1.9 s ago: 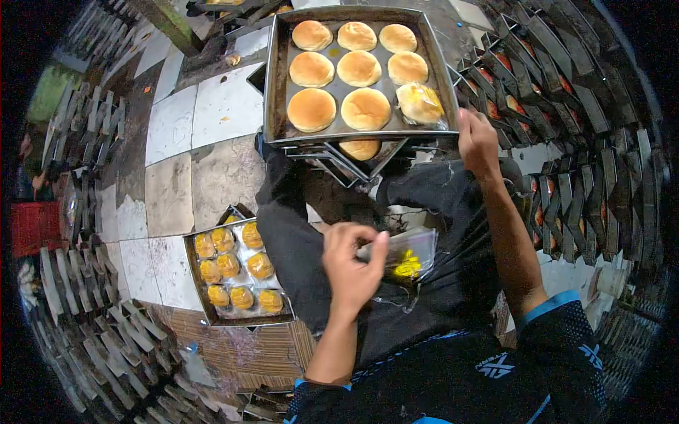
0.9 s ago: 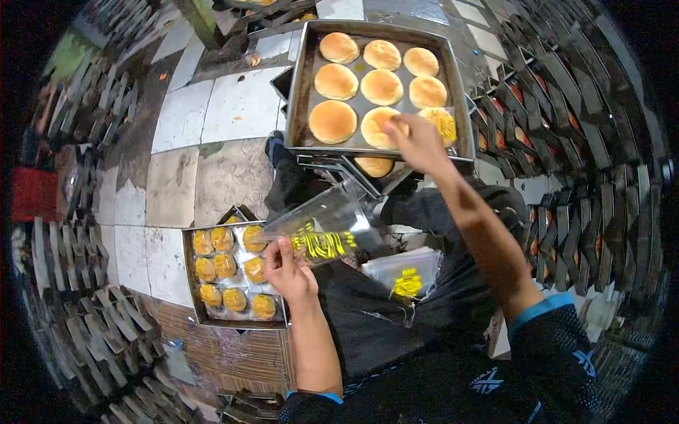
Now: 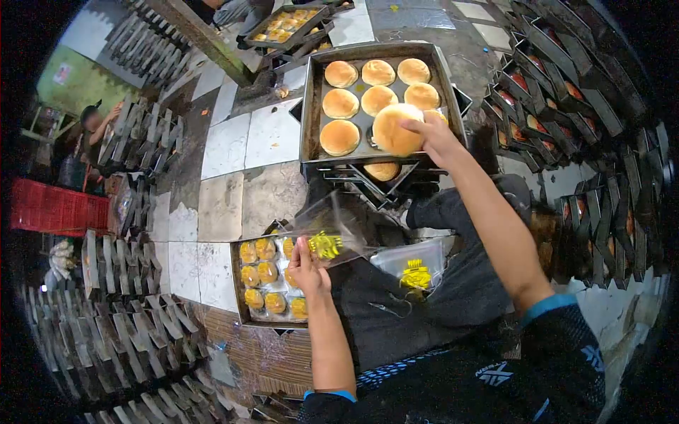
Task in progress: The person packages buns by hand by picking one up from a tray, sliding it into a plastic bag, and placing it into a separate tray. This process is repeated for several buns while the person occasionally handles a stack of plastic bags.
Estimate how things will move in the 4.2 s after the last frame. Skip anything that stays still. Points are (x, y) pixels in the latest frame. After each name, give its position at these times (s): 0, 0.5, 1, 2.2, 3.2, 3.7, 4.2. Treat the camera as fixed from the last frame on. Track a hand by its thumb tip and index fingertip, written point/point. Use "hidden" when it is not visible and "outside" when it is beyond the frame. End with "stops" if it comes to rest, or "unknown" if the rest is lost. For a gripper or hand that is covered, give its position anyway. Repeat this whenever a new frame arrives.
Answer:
round golden bun: (398, 129) (350, 231) (309, 219) (329, 257) (327, 270) (394, 130) (394, 130)
clear plastic bag with yellow print: (327, 233) (329, 220) (316, 238) (333, 265) (327, 270) (394, 130) (394, 130)
left hand: (299, 241)/(305, 237) (300, 230)/(330, 187) (277, 256)/(305, 216) (296, 283)/(293, 278) (289, 269)/(297, 275) (390, 244)/(386, 240) (395, 250)/(391, 240)
right hand: (398, 125)/(397, 116) (397, 291)/(380, 260) (391, 317)/(378, 306) (347, 254)/(349, 249) (335, 276)/(314, 249) (411, 160)/(413, 161) (443, 207)/(440, 200)

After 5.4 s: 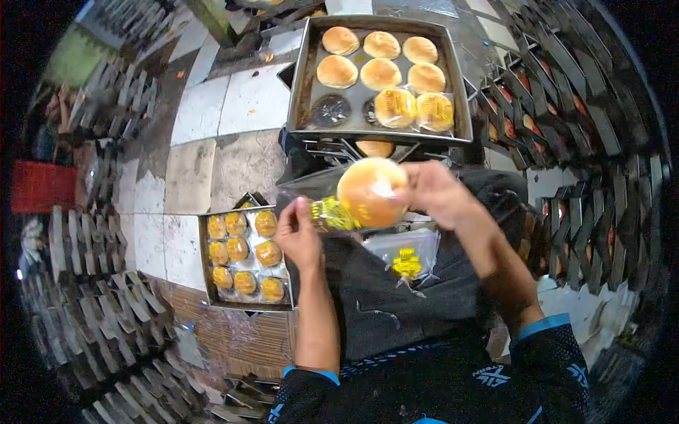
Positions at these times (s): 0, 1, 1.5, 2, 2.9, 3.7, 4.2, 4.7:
round golden bun: (373, 192) (303, 204) (379, 263) (314, 243) (310, 254) (332, 105) stops
clear plastic bag with yellow print: (339, 210) (298, 216) (382, 255) (333, 251) (310, 255) (332, 105) stops
clear plastic bag with yellow print: hidden hidden hidden hidden hidden (405, 259) (362, 215) (328, 214)
left hand: (300, 203)/(302, 200) (273, 222)/(315, 183) (337, 274)/(335, 255) (275, 270)/(271, 267) (264, 263)/(271, 265) (395, 244)/(389, 243) (316, 212)/(318, 214) (282, 211)/(285, 213)
right hand: (394, 198)/(382, 187) (427, 387)/(420, 384) (389, 251)/(392, 244) (331, 245)/(331, 241) (319, 266)/(290, 237) (408, 250)/(408, 242) (423, 201)/(420, 196) (404, 70)/(418, 64)

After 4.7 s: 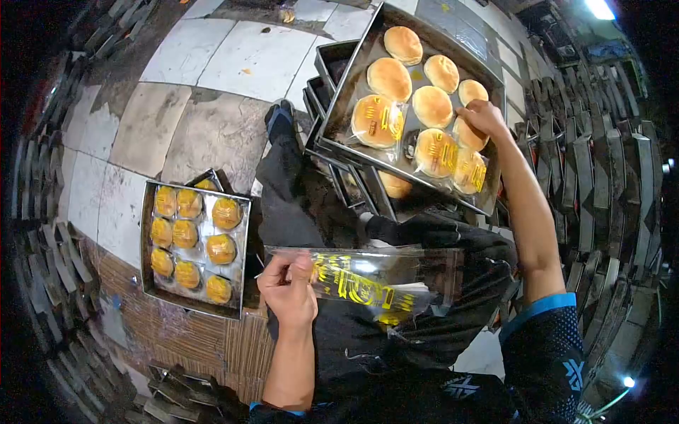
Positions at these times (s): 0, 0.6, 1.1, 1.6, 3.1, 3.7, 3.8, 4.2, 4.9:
round golden bun: (471, 131) (435, 276) (409, 324) (375, 299) (318, 288) (346, 261) (419, 192) (479, 135) (479, 135)
clear plastic bag with yellow print: (366, 280) (356, 249) (378, 287) (368, 318) (316, 285) (344, 259) (417, 194) (479, 135) (479, 135)
left hand: (301, 259)/(300, 258) (344, 260)/(339, 252) (388, 378)/(395, 307) (390, 353)/(400, 294) (280, 330)/(280, 329) (265, 305)/(270, 291) (291, 296)/(292, 289) (401, 302)/(398, 293) (351, 267)/(352, 259)
right hand: (456, 112)/(467, 111) (474, 296)/(459, 273) (434, 387)/(450, 380) outside (373, 289)/(375, 301) (380, 297)/(379, 255) (462, 204)/(451, 188) (447, 280)/(447, 273) (471, 296)/(473, 291)

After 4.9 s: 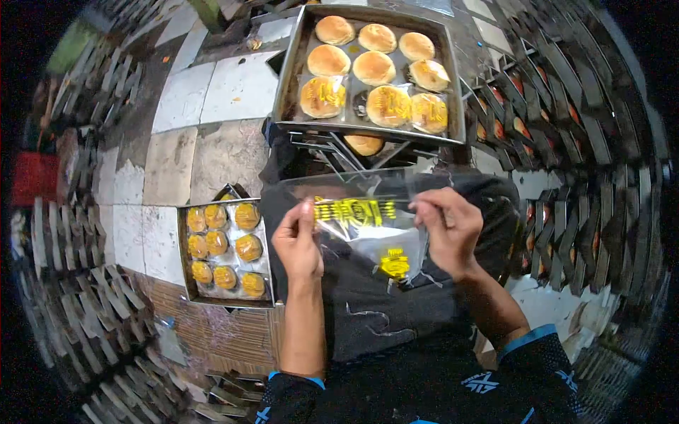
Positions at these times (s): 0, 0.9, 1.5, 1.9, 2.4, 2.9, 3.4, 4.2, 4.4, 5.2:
round golden bun: (373, 68) (390, 100) (339, 218) (351, 215) (369, 254) (296, 248) (294, 214) (321, 199) (378, 79) (381, 66)
clear plastic bag with yellow print: (359, 210) (314, 185) (335, 214) (345, 221) (365, 255) (298, 246) (296, 213) (320, 200) (379, 79) (381, 66)
left hand: (306, 206)/(309, 202) (264, 200)/(268, 199) (336, 259)/(336, 207) (321, 243)/(342, 203) (330, 262)/(369, 240) (259, 275)/(253, 274) (245, 235)/(251, 240) (225, 247)/(233, 238) (270, 233)/(271, 235) (352, 221)/(356, 217)
right hand: (418, 205)/(419, 200) (408, 93)/(391, 90) (387, 294)/(362, 261) (385, 331)/(381, 321) (404, 301)/(413, 291) (338, 230)/(339, 229) (310, 172)/(317, 185) (325, 189)/(329, 159) (398, 76)/(396, 76) (461, 198)/(457, 192)

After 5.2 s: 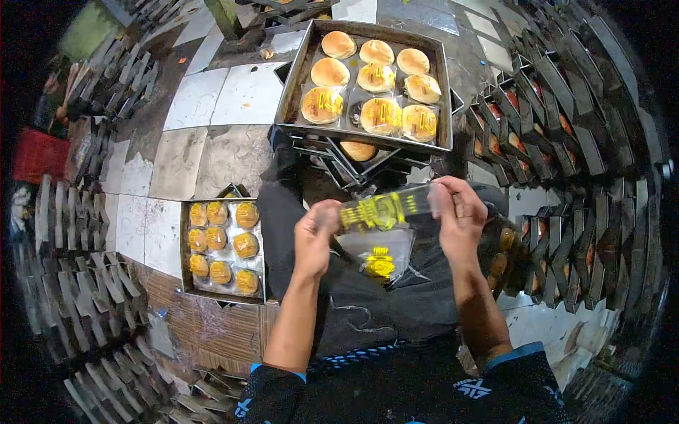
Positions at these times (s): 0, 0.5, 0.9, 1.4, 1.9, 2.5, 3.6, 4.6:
round golden bun: (330, 73) (325, 74) (355, 66) (310, 216) (277, 202) (308, 198) (348, 262) (310, 265)
clear plastic bag with yellow print: (382, 209) (322, 227) (319, 217) (307, 210) (285, 218) (310, 210) (347, 258) (309, 265)
left hand: (336, 212)/(341, 209) (249, 201)/(255, 203) (249, 196)/(255, 195) (270, 206)/(290, 178) (232, 241)/(268, 191) (256, 212)/(289, 181) (311, 267)/(309, 254) (271, 284)/(269, 286)
right hand: (436, 192)/(433, 187) (311, 68)/(320, 62) (337, 70)/(348, 53) (337, 271)/(320, 234) (352, 319)/(336, 304) (326, 300)/(331, 292) (362, 239)/(365, 228) (334, 249)/(345, 263)

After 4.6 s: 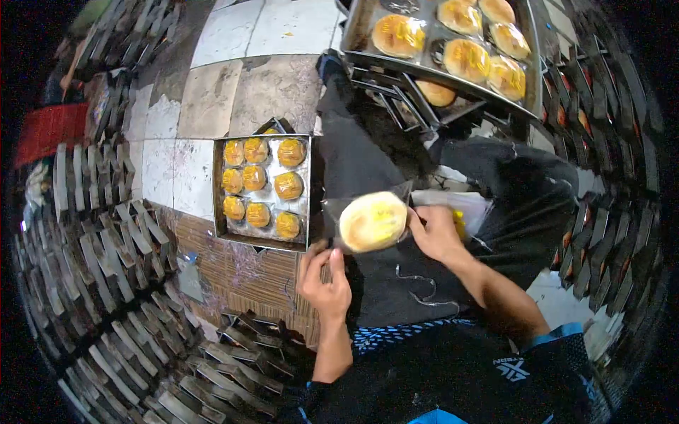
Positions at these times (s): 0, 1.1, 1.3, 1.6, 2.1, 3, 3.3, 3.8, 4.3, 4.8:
round golden bun: (372, 222) outside stops
round golden bun: (496, 10) (496, 10) (496, 10) (496, 10) (498, 10) (419, 159) (349, 173) (364, 171) (412, 240) (349, 151)
clear plastic bag with yellow print: (370, 220) outside stops
clear plastic bag with yellow print: hidden (456, 221) (470, 208) (442, 166) (369, 168) (431, 166) (364, 201) (377, 196) (416, 262) (349, 151)
left hand: (332, 249)/(328, 250) (446, 203)/(444, 198) (457, 203)/(449, 194) (372, 150)/(372, 145) (317, 133)/(316, 137) (414, 192)/(404, 145) (293, 200)/(345, 139) (314, 180)/(362, 143) (356, 264)/(349, 257) (313, 154)/(312, 162)
right hand: (407, 209)/(417, 225) (466, 214)/(465, 204) (513, 186)/(511, 179) (515, 179)/(515, 173) outside (449, 253)/(433, 222) (440, 299)/(421, 284) (462, 213)/(465, 203) (488, 225)/(488, 217) (355, 115)/(366, 117)

